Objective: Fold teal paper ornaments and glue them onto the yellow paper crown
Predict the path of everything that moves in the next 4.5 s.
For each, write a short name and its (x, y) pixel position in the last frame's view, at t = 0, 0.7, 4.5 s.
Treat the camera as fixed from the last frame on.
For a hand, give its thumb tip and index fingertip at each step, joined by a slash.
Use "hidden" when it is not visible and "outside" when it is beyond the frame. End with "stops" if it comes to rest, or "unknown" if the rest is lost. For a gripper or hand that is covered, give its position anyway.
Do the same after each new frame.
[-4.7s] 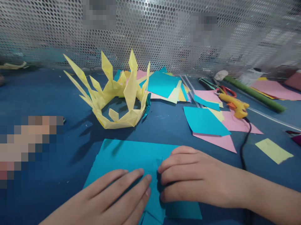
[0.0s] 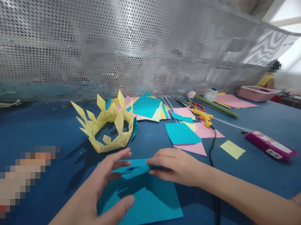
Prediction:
folded teal paper ornament: (137, 169) (144, 153) (145, 156)
left hand: (125, 183)/(125, 152) (143, 151)/(142, 150) (146, 156)/(143, 149)
right hand: (150, 173)/(147, 169) (143, 158)/(151, 169) (156, 156)/(147, 155)

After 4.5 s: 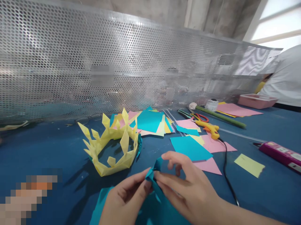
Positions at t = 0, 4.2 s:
folded teal paper ornament: (154, 179) (154, 191)
right hand: (167, 179)/(157, 178) (165, 213)/(169, 191)

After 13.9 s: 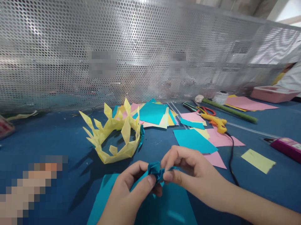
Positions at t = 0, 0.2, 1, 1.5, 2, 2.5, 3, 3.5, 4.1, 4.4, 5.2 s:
folded teal paper ornament: (157, 173) (157, 173) (158, 183) (159, 179) (154, 169) (155, 171) (158, 174) (163, 180) (151, 175) (155, 178) (155, 179)
left hand: (158, 173)/(156, 179) (157, 172)/(154, 176) (163, 176)/(156, 183) (163, 175)/(157, 180) (161, 172)/(160, 169) (162, 176)/(161, 181) (165, 180)/(168, 171) (166, 175)/(173, 177) (162, 170)/(161, 176) (158, 174)/(157, 183) (168, 181)/(162, 192)
right hand: (161, 175)/(171, 176) (161, 173)/(171, 174) (167, 181)/(167, 194) (162, 176)/(174, 178) (168, 171)/(162, 171) (168, 163)/(168, 172) (174, 169)/(172, 176) (173, 171)/(175, 181) (169, 180)/(153, 173) (174, 183)/(156, 185) (165, 180)/(173, 183)

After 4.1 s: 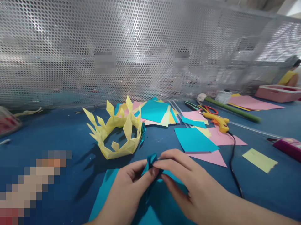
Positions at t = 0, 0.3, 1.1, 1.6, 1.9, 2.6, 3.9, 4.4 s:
folded teal paper ornament: (151, 170) (155, 173) (156, 174) (157, 182) (158, 180) (159, 177) (163, 185) (167, 183)
left hand: (163, 166)/(162, 171) (159, 170)/(158, 178) (168, 176)/(162, 186) (159, 187)/(159, 186) (159, 183)/(160, 186) (168, 180)/(163, 190) (171, 184)/(169, 192) (171, 181)/(158, 197)
right hand: (169, 176)/(154, 168) (174, 179)/(156, 179) (166, 175)/(173, 178) (171, 179)/(168, 195) (173, 180)/(167, 191) (163, 173)/(172, 174) (169, 173)/(172, 188) (166, 181)/(174, 181)

